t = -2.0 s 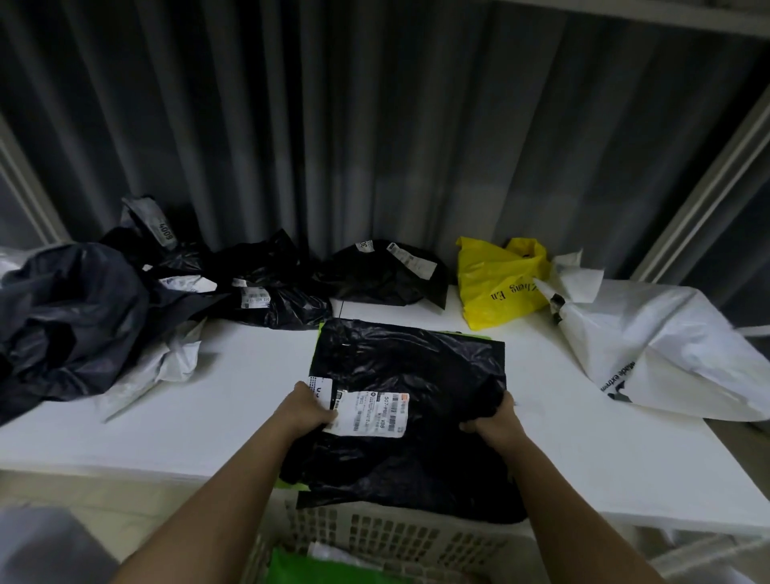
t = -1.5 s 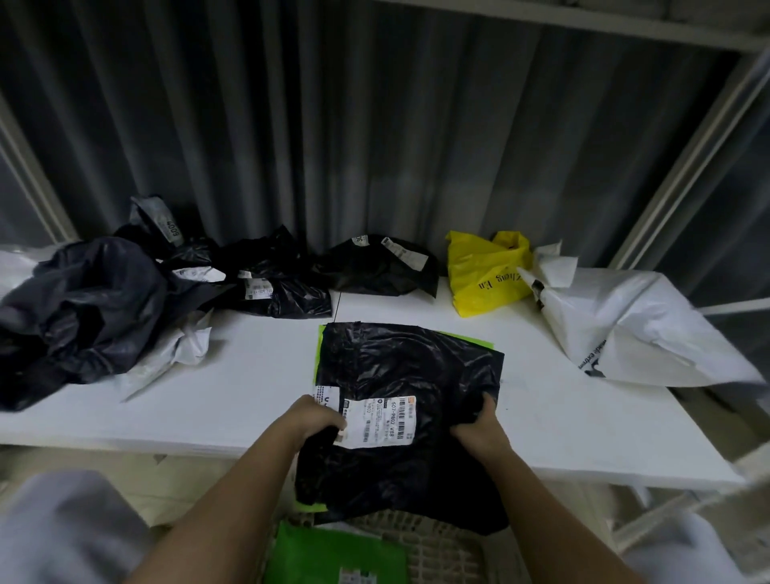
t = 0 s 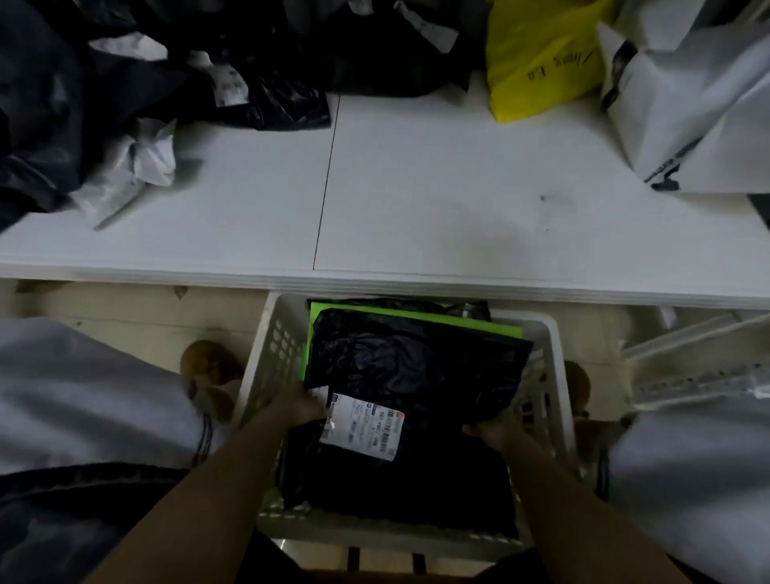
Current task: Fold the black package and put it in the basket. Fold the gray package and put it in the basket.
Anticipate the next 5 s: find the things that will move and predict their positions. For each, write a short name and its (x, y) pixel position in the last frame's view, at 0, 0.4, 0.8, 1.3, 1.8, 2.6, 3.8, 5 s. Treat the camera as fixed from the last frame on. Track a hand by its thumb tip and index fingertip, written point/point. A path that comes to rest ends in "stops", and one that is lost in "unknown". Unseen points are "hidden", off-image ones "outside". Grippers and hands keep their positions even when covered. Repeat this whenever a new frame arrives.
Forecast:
black package with green edge: hidden hidden (402, 386) (342, 357) stops
gray package: (38, 114) (38, 114) (38, 114) (38, 114) (38, 114) (38, 114) outside (437, 49)

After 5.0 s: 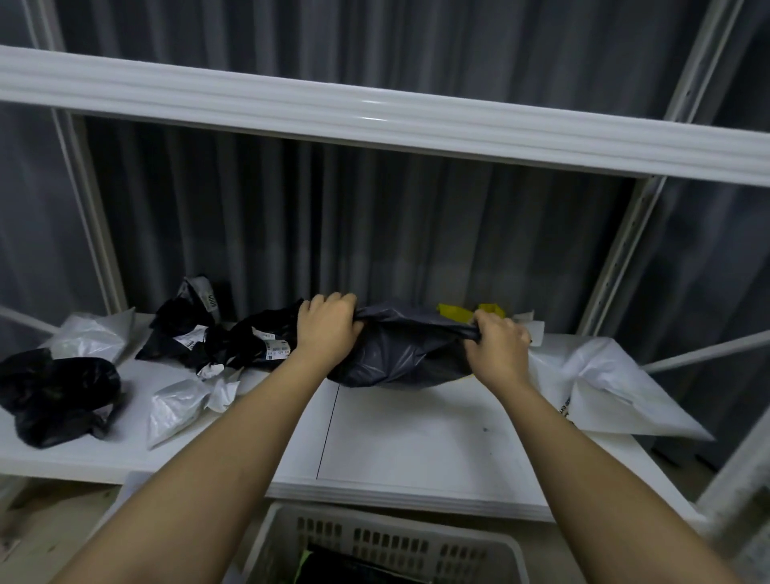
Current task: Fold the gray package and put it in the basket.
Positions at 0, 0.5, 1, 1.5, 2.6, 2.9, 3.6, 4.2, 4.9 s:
gray package: (403, 347) (400, 395) (397, 385) (373, 382) (400, 333) (396, 377) (390, 419) (393, 439) (392, 442)
left hand: (362, 313)/(348, 307) (412, 326)/(396, 315) (362, 305)/(351, 296) (364, 312)/(366, 315) (319, 274)/(322, 272) (300, 368)/(320, 363) (368, 402)/(364, 389) (377, 429)/(373, 404) (376, 434)/(361, 407)
right hand: (473, 338)/(475, 334) (413, 337)/(413, 324) (437, 340)/(436, 334) (424, 342)/(422, 329) (496, 295)/(491, 292) (472, 402)/(472, 397) (409, 410)/(418, 391) (377, 430)/(394, 407) (381, 443)/(396, 412)

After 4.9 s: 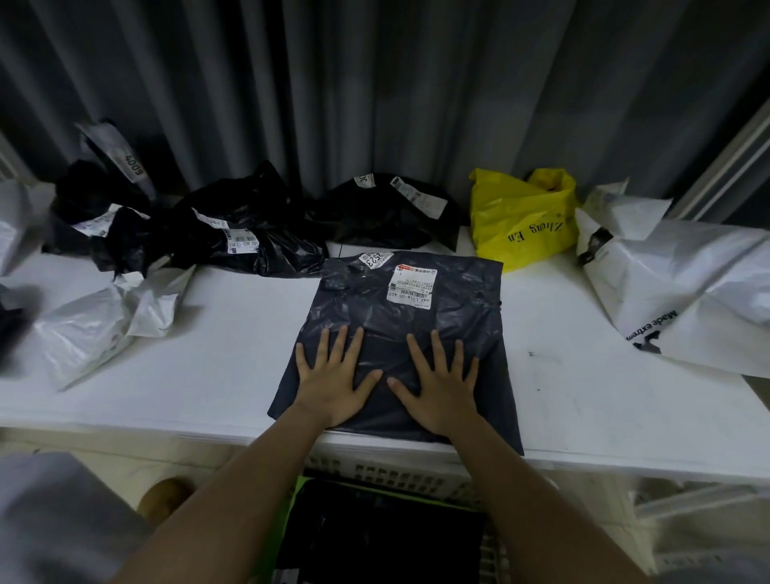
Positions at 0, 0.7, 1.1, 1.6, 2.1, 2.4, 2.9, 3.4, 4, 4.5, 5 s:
gray package: (402, 344) (407, 356) (409, 360) (405, 402) (410, 409) (405, 409) (388, 395) (396, 384) (399, 377) (404, 377) (405, 381)
left hand: (382, 369)/(360, 326) (362, 435)/(337, 399) (295, 432)/(318, 399) (322, 436)/(329, 397) (354, 423)/(339, 397) (385, 433)/(362, 381) (360, 414)/(350, 369) (371, 401)/(361, 350) (391, 393)/(371, 344) (390, 414)/(382, 370) (401, 426)/(383, 371)
right hand: (388, 378)/(410, 333) (487, 479)/(472, 443) (509, 474)/(496, 453) (417, 483)/(420, 474) (458, 459)/(442, 433) (460, 436)/(463, 399) (515, 438)/(511, 392) (441, 406)/(446, 379) (411, 405)/(421, 357) (395, 418)/(402, 388) (398, 432)/(406, 391)

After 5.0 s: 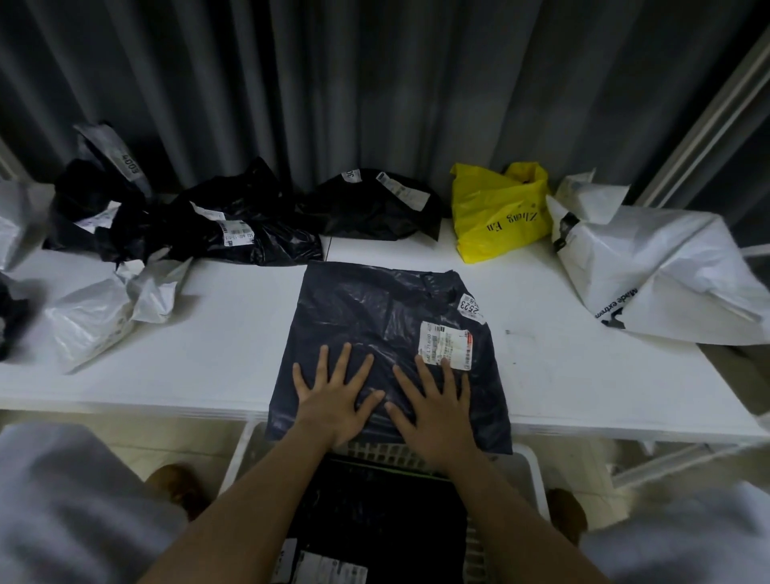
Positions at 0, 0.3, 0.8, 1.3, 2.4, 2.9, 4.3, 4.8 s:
gray package: (391, 355) (387, 355) (388, 384) (396, 348) (389, 337) (391, 340) (390, 341) (397, 362)
left hand: (386, 392)/(371, 349) (387, 394)/(373, 353) (388, 407)/(363, 356) (359, 343)/(357, 317) (376, 362)/(356, 325) (376, 362)/(356, 328) (380, 362)/(358, 329) (364, 332)/(339, 266)
right hand: (385, 399)/(392, 365) (432, 407)/(438, 402) (426, 418)/(431, 413) (406, 401)/(404, 380) (399, 359)/(414, 320) (419, 374)/(435, 343) (476, 348)/(494, 335) (490, 331)/(472, 322)

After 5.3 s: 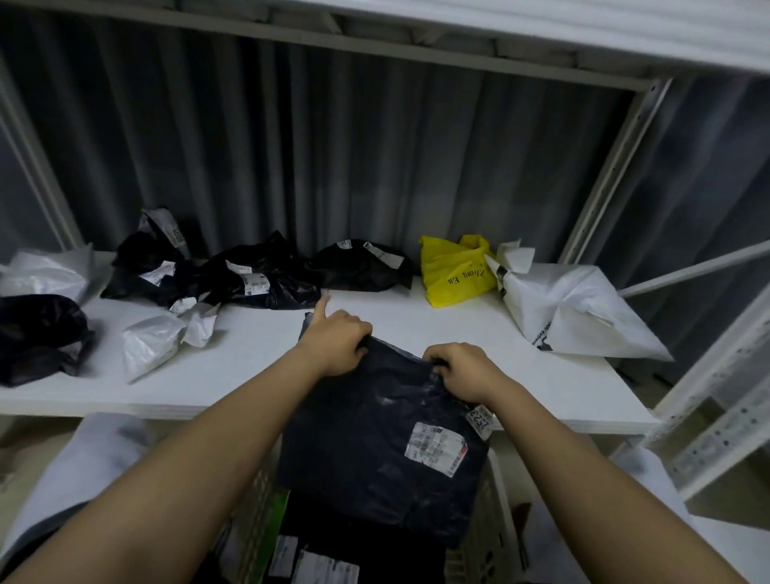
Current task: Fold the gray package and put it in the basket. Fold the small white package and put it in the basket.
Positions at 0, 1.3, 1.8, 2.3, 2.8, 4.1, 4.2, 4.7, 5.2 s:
gray package: (383, 427) (357, 575) (353, 564) (364, 510) stops
small white package: (153, 343) (153, 343) (153, 343) (153, 343) (153, 343) (256, 302) (289, 305) (358, 321) (367, 345)
left hand: (364, 345)/(361, 339) (320, 477)/(332, 454) (324, 462)/(329, 448) (320, 414)/(313, 418) (196, 355)/(184, 333) (241, 298)/(240, 290) (271, 303)/(272, 286) (353, 339)/(344, 324) (359, 360)/(327, 340)
right hand: (440, 365)/(422, 369) (397, 481)/(391, 475) (382, 465)/(377, 461) (333, 399)/(339, 407) (255, 340)/(265, 355) (295, 312)/(305, 292) (329, 309)/(325, 297) (371, 338)/(366, 329) (374, 368)/(375, 360)

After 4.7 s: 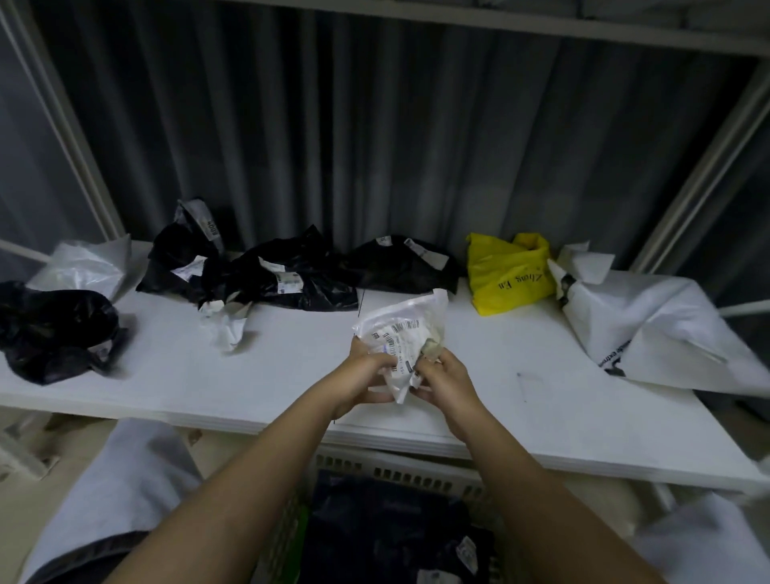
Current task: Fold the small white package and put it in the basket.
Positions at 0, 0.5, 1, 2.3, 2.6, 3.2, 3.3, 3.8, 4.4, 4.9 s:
small white package: (402, 338) (409, 362) (411, 369) (406, 391) (399, 390) (398, 392) (398, 393) (399, 393) (399, 393) (401, 387)
left hand: (395, 360)/(385, 341) (400, 380)/(364, 352) (378, 376)/(368, 374) (411, 379)/(408, 359) (405, 380)/(397, 357) (406, 379)/(399, 360) (404, 379)/(399, 355) (404, 384)/(397, 357) (404, 385)/(397, 359) (398, 369)/(394, 341)
right hand: (415, 359)/(410, 347) (416, 389)/(417, 379) (433, 395)/(437, 392) (414, 378)/(418, 360) (409, 380)/(410, 357) (407, 383)/(409, 358) (406, 385)/(408, 360) (407, 385)/(409, 360) (406, 382)/(408, 362) (404, 377)/(416, 357)

